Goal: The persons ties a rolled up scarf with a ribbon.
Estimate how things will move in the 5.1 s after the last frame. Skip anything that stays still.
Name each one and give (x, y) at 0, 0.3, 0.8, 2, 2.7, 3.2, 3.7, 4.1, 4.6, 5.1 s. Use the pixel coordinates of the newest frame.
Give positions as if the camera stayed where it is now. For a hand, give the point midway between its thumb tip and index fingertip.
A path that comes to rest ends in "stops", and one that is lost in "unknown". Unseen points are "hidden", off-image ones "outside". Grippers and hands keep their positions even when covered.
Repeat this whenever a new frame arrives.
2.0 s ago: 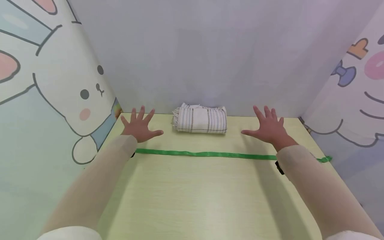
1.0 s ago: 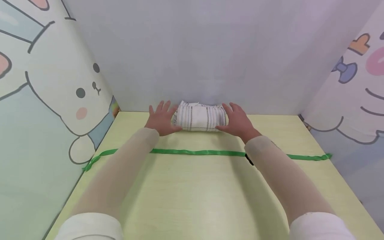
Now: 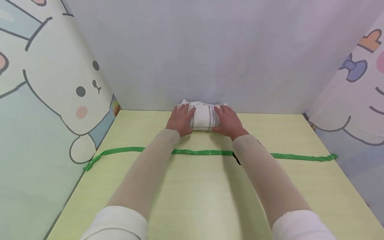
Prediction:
rolled white striped scarf: (203, 116) (202, 116) (202, 116) (201, 116) (201, 113) (201, 111) (201, 110) (201, 114) (202, 115) (203, 124)
left hand: (193, 118) (192, 117) (191, 117) (189, 114) (188, 112) (184, 111) (183, 111) (180, 114) (176, 116) (179, 120)
right hand: (214, 118) (213, 118) (215, 119) (214, 115) (215, 113) (215, 114) (217, 115) (216, 121) (221, 121) (223, 130)

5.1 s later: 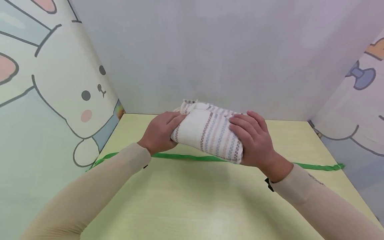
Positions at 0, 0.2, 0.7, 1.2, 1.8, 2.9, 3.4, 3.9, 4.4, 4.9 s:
rolled white striped scarf: (208, 131) (207, 132) (206, 135) (207, 135) (210, 130) (213, 143) (212, 148) (211, 151) (210, 157) (208, 159)
left hand: (183, 126) (182, 127) (182, 129) (183, 128) (182, 123) (186, 123) (195, 122) (195, 124) (200, 127) (200, 129)
right hand: (228, 137) (225, 139) (222, 146) (223, 146) (229, 139) (226, 156) (219, 165) (219, 173) (219, 184) (209, 188)

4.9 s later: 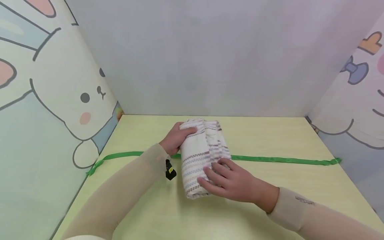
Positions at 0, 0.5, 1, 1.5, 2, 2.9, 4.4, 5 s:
rolled white striped scarf: (204, 156) (202, 151) (206, 152) (208, 151) (208, 153) (209, 149) (209, 153) (209, 154)
left hand: (196, 127) (195, 121) (201, 124) (203, 124) (204, 127) (204, 123) (193, 129) (188, 136)
right hand: (205, 183) (201, 176) (205, 178) (205, 175) (206, 177) (207, 173) (211, 167) (230, 151)

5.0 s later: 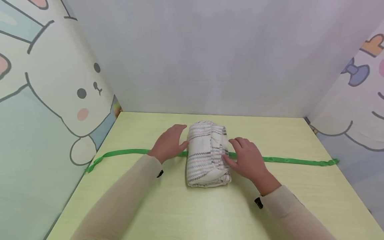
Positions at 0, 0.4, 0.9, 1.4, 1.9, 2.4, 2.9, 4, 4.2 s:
green ribbon: (185, 154) (185, 154) (185, 154) (185, 154) (185, 155) (186, 153) (187, 147) (192, 145) (193, 145)
left hand: (187, 135) (183, 141) (184, 148) (184, 154) (185, 157) (181, 153) (182, 146) (191, 146) (189, 147)
right hand: (229, 151) (237, 148) (234, 154) (231, 155) (232, 157) (235, 155) (237, 150) (229, 146) (230, 148)

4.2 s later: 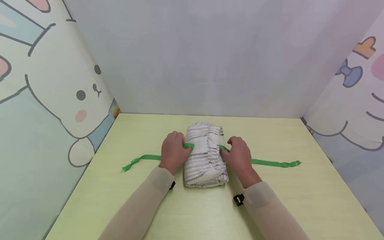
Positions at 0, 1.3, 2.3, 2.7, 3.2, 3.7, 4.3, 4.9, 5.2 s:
green ribbon: (189, 145) (186, 143) (182, 142) (183, 140) (183, 142) (179, 141) (183, 138) (183, 145) (183, 143)
left hand: (186, 147) (189, 156) (184, 149) (186, 149) (187, 145) (183, 141) (185, 140) (181, 136) (179, 132)
right hand: (227, 148) (225, 155) (224, 147) (224, 145) (223, 140) (227, 142) (230, 139) (231, 134) (232, 132)

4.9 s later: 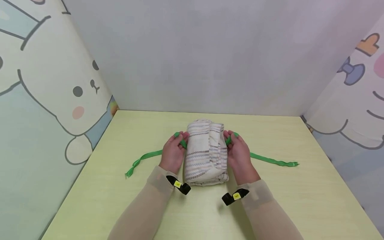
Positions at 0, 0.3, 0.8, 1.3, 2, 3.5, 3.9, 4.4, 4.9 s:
green ribbon: (184, 143) (184, 141) (186, 136) (190, 134) (196, 133) (207, 127) (206, 126) (207, 126) (209, 124)
left hand: (181, 134) (180, 130) (181, 127) (185, 124) (193, 122) (209, 127) (208, 129) (208, 131) (204, 125)
right hand: (232, 132) (233, 130) (234, 127) (227, 126) (216, 129) (206, 132) (207, 132) (208, 131) (216, 127)

